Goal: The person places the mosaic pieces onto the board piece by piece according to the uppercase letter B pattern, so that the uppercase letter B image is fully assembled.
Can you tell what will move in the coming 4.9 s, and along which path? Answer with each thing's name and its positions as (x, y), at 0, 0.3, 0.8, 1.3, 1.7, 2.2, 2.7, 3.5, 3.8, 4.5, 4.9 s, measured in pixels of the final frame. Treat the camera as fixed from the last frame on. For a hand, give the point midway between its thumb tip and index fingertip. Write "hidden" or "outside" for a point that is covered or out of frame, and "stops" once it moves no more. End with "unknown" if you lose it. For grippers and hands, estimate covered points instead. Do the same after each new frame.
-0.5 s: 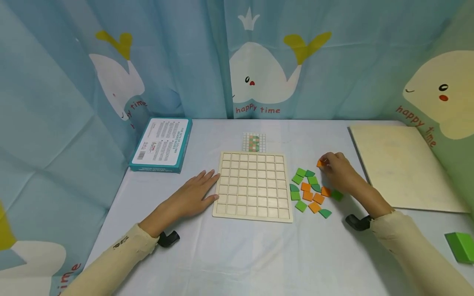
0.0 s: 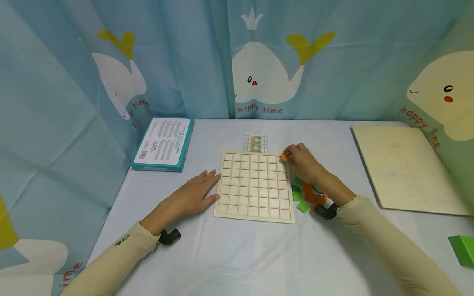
orange square tile: (284, 157) (255, 162) (244, 165) stops
light green square tile: (303, 173) (303, 173) (303, 173) (303, 173) (303, 173) (302, 166) (297, 159) (257, 164) stops
right hand: (295, 157) (265, 162) (254, 166) (282, 162) (313, 169) (310, 167) (306, 160) (267, 166) (265, 168) (315, 170) (316, 171)

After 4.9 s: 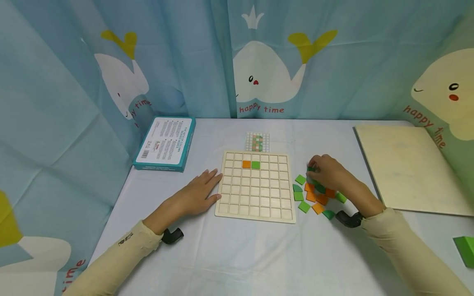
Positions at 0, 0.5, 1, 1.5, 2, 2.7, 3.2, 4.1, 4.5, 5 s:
dark green quarter-circle tile: (311, 169) (309, 161) (305, 159) (291, 159) (265, 164) stops
light green square tile: (301, 179) (301, 179) (301, 179) (301, 179) (301, 179) (301, 179) (301, 179) (301, 170) (293, 165) (256, 169)
right hand: (318, 171) (320, 159) (315, 160) (300, 161) (273, 167) (274, 168) (310, 162) (310, 172) (302, 166) (266, 171)

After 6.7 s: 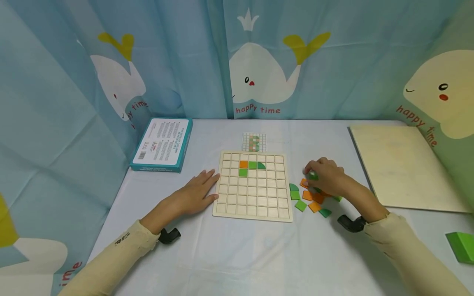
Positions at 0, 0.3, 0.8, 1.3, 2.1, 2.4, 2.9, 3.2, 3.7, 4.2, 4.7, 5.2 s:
orange square tile: (304, 183) (299, 175) (298, 168) (272, 171) (261, 174) stops
orange square tile: (326, 192) (326, 192) (326, 192) (326, 192) (326, 192) (326, 192) (326, 192) (326, 192) (323, 179) (315, 166) (262, 172) (243, 181)
right hand: (313, 179) (309, 173) (307, 169) (282, 171) (274, 177) (296, 166) (330, 180) (335, 193) (333, 180) (325, 167) (273, 173) (254, 184)

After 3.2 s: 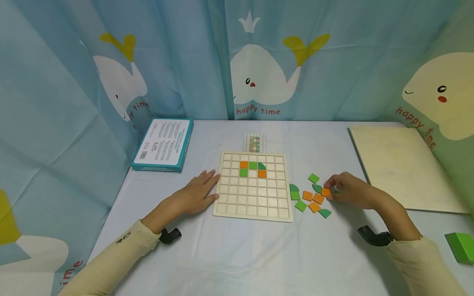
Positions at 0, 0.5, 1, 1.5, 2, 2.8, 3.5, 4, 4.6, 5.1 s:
orange square tile: (326, 192) (323, 180) (315, 166) (262, 172) (243, 181) stops
light green square tile: (313, 178) (313, 178) (313, 178) (313, 178) (313, 178) (310, 175) (307, 172) (304, 171) (263, 178) (252, 181)
right hand: (335, 193) (333, 180) (325, 168) (273, 173) (254, 185) (306, 172) (316, 173) (313, 172) (273, 179) (263, 185)

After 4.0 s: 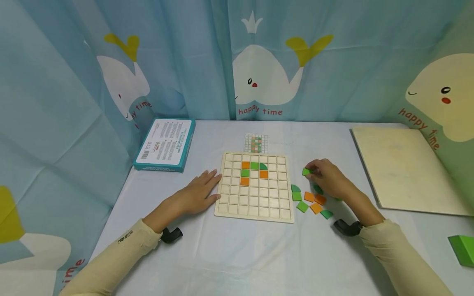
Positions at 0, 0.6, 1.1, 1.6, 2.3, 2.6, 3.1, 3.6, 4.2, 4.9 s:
light green square tile: (306, 172) (265, 178) (254, 181) stops
dark green quarter-circle tile: (318, 189) (318, 189) (318, 189) (318, 189) (318, 186) (311, 183) (311, 182) (308, 182) (274, 181) (264, 181)
right hand: (315, 173) (275, 179) (265, 185) (270, 182) (323, 189) (319, 185) (317, 185) (314, 184) (282, 185) (273, 185)

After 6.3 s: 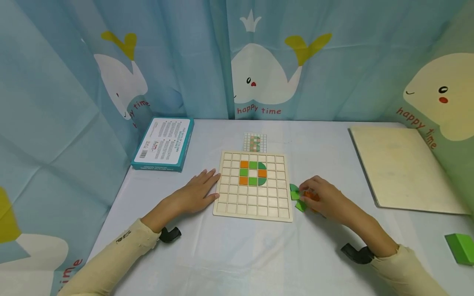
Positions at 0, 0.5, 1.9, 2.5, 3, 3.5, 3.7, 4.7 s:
light green square tile: (295, 196) (294, 190) (242, 189) stops
dark green quarter-circle tile: (293, 187) (292, 180) (293, 175) stops
orange square tile: (308, 196) (308, 196) (308, 196) (308, 196) (307, 192) (305, 188) (305, 188) (256, 190)
right hand: (309, 196) (302, 192) (253, 193) (260, 192) (306, 188) (314, 190) (314, 189) (266, 192)

